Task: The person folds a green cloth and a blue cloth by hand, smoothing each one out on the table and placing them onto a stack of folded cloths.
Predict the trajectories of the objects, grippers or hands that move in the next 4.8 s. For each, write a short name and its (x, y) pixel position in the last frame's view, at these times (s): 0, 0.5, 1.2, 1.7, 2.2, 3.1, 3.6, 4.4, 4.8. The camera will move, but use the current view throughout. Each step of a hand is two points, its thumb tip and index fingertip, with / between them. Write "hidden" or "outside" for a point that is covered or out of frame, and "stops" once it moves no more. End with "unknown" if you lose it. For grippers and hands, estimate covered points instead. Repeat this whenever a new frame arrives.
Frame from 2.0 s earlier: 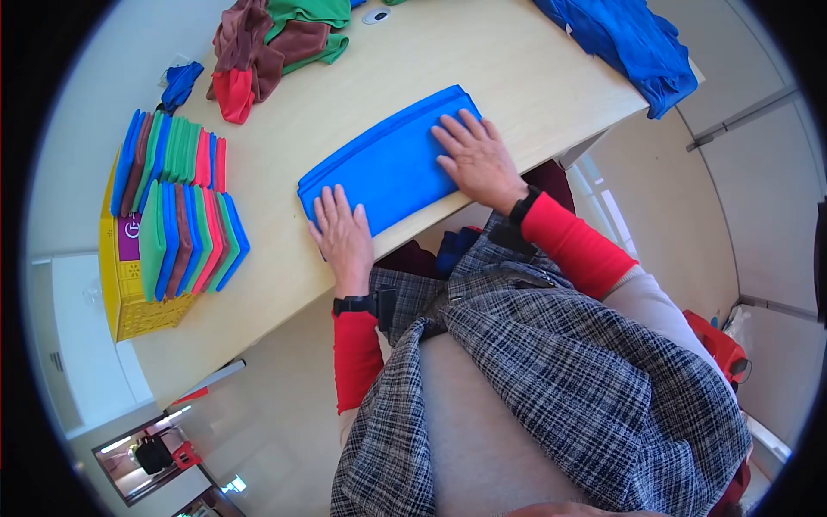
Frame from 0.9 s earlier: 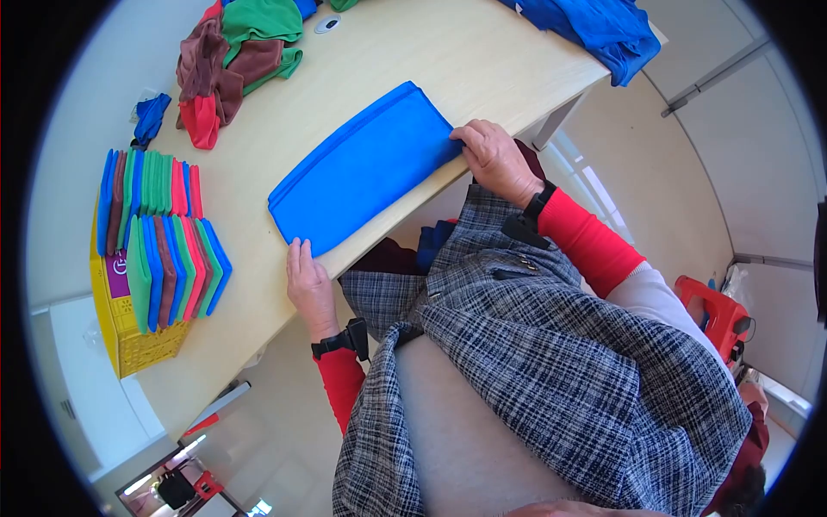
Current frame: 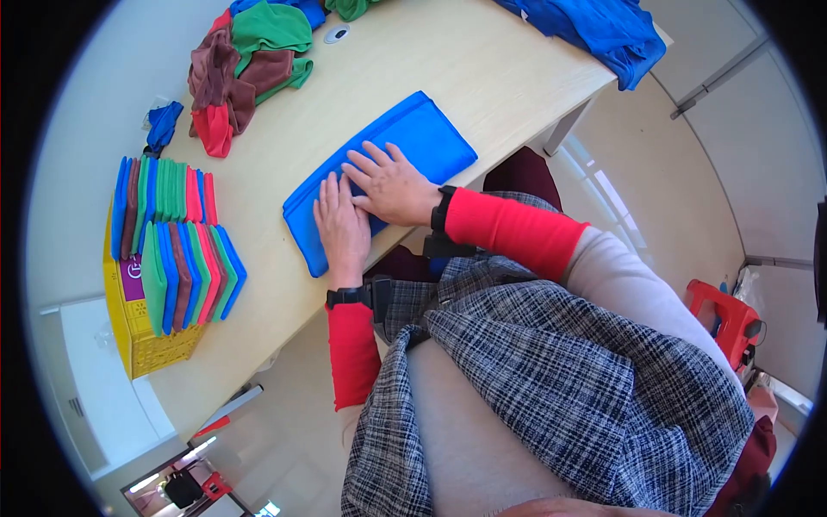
blue folded cloth: (381, 180) (381, 180) (381, 180) (381, 180) (381, 180) (378, 174) (372, 179) (361, 174) (362, 172)
left hand: (362, 199)/(343, 175) (323, 221)/(298, 207) (334, 189)/(314, 172) (302, 216)/(278, 208) (336, 216)/(311, 201) (306, 237)/(294, 238) (292, 230)/(296, 220) (349, 140)/(344, 145) (372, 132)/(370, 144)
right hand: (360, 198)/(352, 161) (409, 151)/(406, 117) (356, 167)/(350, 139) (416, 122)/(416, 91) (361, 207)/(348, 178) (380, 186)/(373, 146) (378, 239)/(368, 179) (381, 266)/(362, 223) (393, 259)/(374, 233)

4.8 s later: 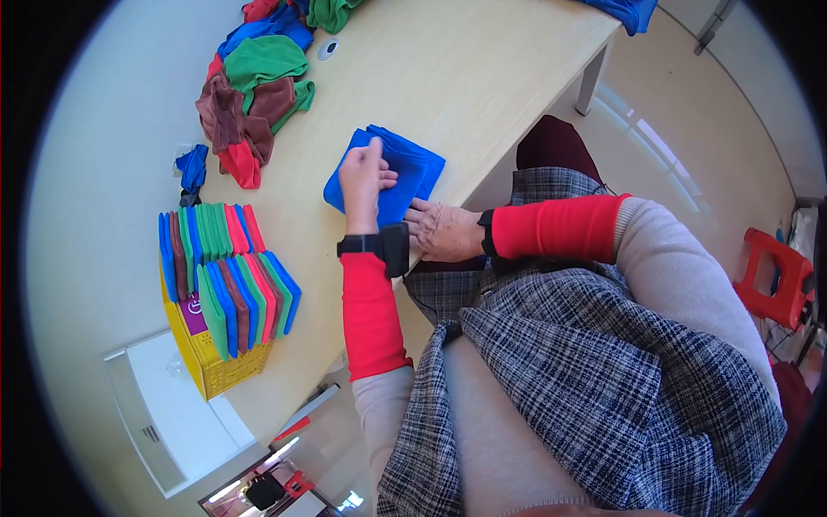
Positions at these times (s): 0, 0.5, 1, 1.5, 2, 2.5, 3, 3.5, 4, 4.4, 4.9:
blue folded cloth: (386, 178) (387, 181) (385, 181) (386, 184) (386, 188) (382, 188) (378, 187) (380, 189) (381, 191) (381, 201) (375, 203)
left hand: (378, 144)/(381, 155) (379, 211)/(363, 191) (387, 212)/(368, 194) (390, 209)/(364, 190) (349, 201)/(322, 191) (392, 228)/(379, 205) (394, 228)/(379, 204) (392, 252)/(379, 225) (370, 208)/(341, 196) (412, 250)/(378, 223) (422, 228)/(402, 213)
right hand: (428, 260)/(406, 238) (426, 253)/(403, 239) (361, 247)/(350, 225) (365, 189)/(357, 160) stops

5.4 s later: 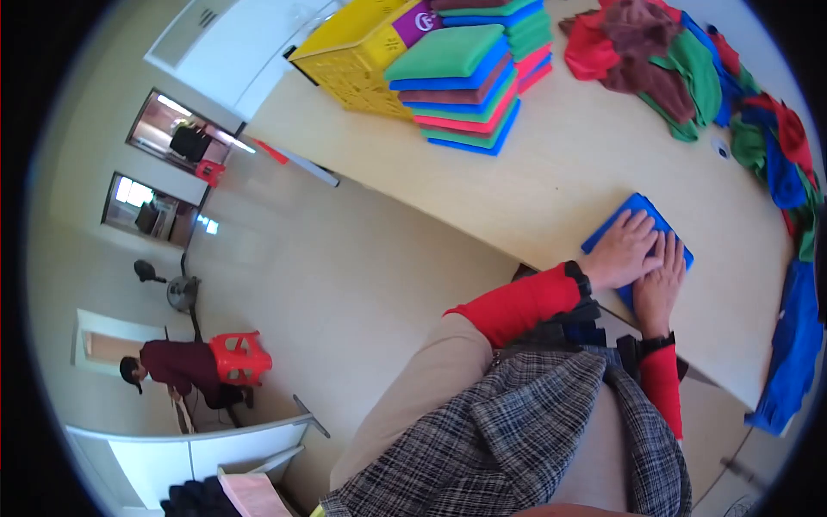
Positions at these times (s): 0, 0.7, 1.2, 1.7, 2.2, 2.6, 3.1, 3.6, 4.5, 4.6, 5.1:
left hand: (653, 262)/(653, 236) (652, 255)/(652, 218) (646, 256)/(641, 222) (642, 265)/(641, 230) (641, 259)/(635, 219) (656, 263)/(656, 226) unknown
right hand: (644, 260)/(661, 233) (650, 255)/(675, 233) (647, 262)/(669, 237) (633, 256)/(655, 235) (641, 261)/(663, 239) (649, 258)/(671, 237) (648, 257)/(671, 237) (642, 260)/(669, 241) (652, 262)/(674, 243) (653, 271)/(673, 259) (601, 240)/(618, 210)

